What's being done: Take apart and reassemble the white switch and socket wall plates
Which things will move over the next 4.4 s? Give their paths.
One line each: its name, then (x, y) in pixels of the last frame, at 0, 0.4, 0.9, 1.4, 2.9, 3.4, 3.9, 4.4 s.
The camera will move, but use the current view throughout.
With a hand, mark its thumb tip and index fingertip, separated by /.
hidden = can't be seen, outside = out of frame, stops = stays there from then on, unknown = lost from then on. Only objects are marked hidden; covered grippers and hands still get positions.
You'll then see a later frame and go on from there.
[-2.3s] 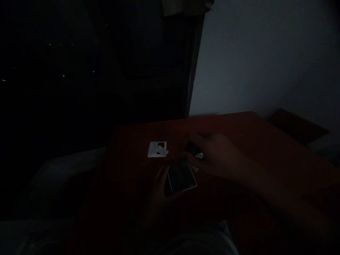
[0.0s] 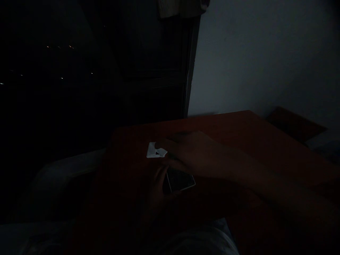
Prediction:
green-handled screwdriver: (172, 158) (176, 152) (175, 152) (172, 155) (174, 151) (177, 151) (177, 153) (177, 155)
right hand: (166, 162)/(162, 150) (174, 155)/(165, 141) (175, 158)/(160, 142) (169, 163)/(160, 149) (172, 155)/(167, 141) (172, 154)/(171, 143) (177, 158)/(167, 145) (177, 162)/(167, 145)

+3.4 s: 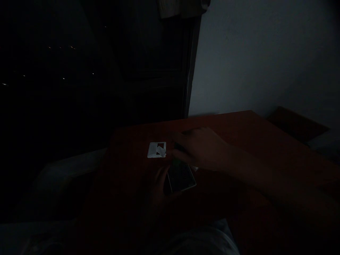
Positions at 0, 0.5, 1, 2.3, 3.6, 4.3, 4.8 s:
green-handled screwdriver: (178, 150) (178, 152) (178, 154) (180, 150) (182, 151) (220, 162) (224, 168)
left hand: (178, 189)/(170, 165) (178, 190)/(170, 165) (178, 190)/(169, 165) (178, 190)/(170, 164) (177, 189)/(169, 165) (170, 178)/(175, 179) (172, 174)/(176, 177)
right hand: (173, 153)/(172, 143) (178, 158)/(168, 144) (178, 161)/(168, 144) (174, 155)/(170, 141) (179, 159)/(168, 146) (231, 157)/(229, 150) (235, 163)/(234, 156)

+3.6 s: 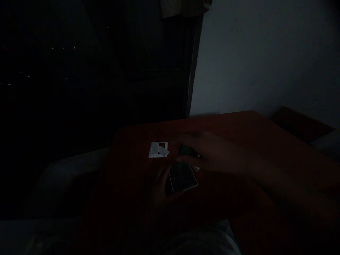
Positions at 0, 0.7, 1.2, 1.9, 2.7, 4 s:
green-handled screwdriver: (185, 152) (223, 162) (227, 168) (226, 168) (220, 162) (184, 157)
left hand: (179, 189)/(171, 165) (172, 178)/(177, 179) (174, 174)/(178, 177) (173, 173)/(175, 178) (175, 172)/(175, 177) (177, 172)/(179, 176)
right hand: (182, 159)/(171, 146) (235, 158)/(232, 151) (239, 163)/(237, 157) (237, 164)/(235, 158) (229, 158)/(228, 152) (180, 164)/(174, 152)

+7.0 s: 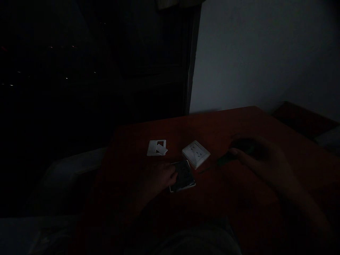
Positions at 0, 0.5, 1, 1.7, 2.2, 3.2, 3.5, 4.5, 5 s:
green-handled screwdriver: (224, 159) (229, 159) (226, 161) (216, 160) (209, 168) (208, 172) (192, 171) (201, 169) (205, 165)
dark square switch base: (182, 175) (180, 175) (180, 175) (180, 175) (182, 177) (154, 175) (158, 175) (165, 171) (168, 169)
white switch back box: (182, 186) (182, 186) (182, 186) (182, 186) (182, 186) (182, 186) (182, 186) (183, 172) (147, 157)
left hand: (174, 174)/(172, 177) (140, 165)/(142, 164) (142, 170)/(144, 171) (179, 190)/(177, 167) (182, 194)/(181, 166) (155, 182)/(152, 162) (157, 184)/(156, 163) (180, 190)/(180, 156) unknown
right hand: (232, 150)/(233, 140) (236, 149)/(238, 143) (234, 151)/(235, 145) (233, 156)/(232, 158) (225, 165)/(221, 166) (205, 180)/(202, 176) (197, 181)/(191, 178) (200, 177)/(201, 179) (204, 174)/(200, 172)

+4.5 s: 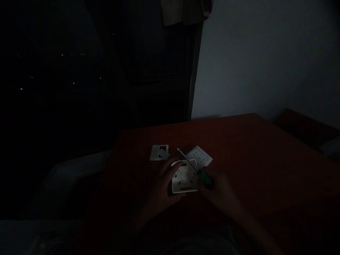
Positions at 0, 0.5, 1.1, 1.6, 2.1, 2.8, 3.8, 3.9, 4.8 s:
green-handled screwdriver: (201, 174) (205, 171) (206, 172) (206, 173) (199, 175) (198, 176) (193, 174) (193, 174) (185, 172)
dark square switch base: (167, 176) (170, 174) (170, 174) (172, 174) (175, 176) (176, 179) (176, 179) (176, 179) (179, 188)
white switch back box: (184, 176) (152, 162) (122, 149) stops
white switch rocker: (164, 154) (164, 154) (164, 154) (164, 154) (164, 154) (164, 155) (181, 176) (181, 176) (181, 183)
right hand: (200, 182)/(201, 185) (204, 179)/(201, 177) (206, 180)/(203, 177) (204, 179)/(201, 176) (197, 181)/(195, 179) (198, 183)/(196, 181) (192, 181)/(189, 174) (192, 181)/(188, 176) (183, 178)/(183, 178)

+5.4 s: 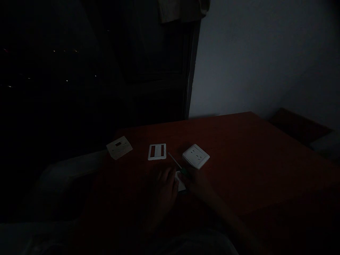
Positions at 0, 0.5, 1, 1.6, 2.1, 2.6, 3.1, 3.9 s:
dark square switch base: (177, 186) (178, 187) (172, 182) (172, 182) (174, 184) (175, 183) (176, 186) (176, 188)
white switch rocker: (158, 151) (158, 151) (158, 148) (164, 154) (168, 182) stops
left hand: (176, 181)/(178, 169) (176, 182)/(177, 168) (161, 152)/(158, 151) (165, 161)/(163, 155) (169, 180)/(168, 172) (169, 180)/(167, 169) (167, 177)/(167, 170) (170, 181)/(171, 169)

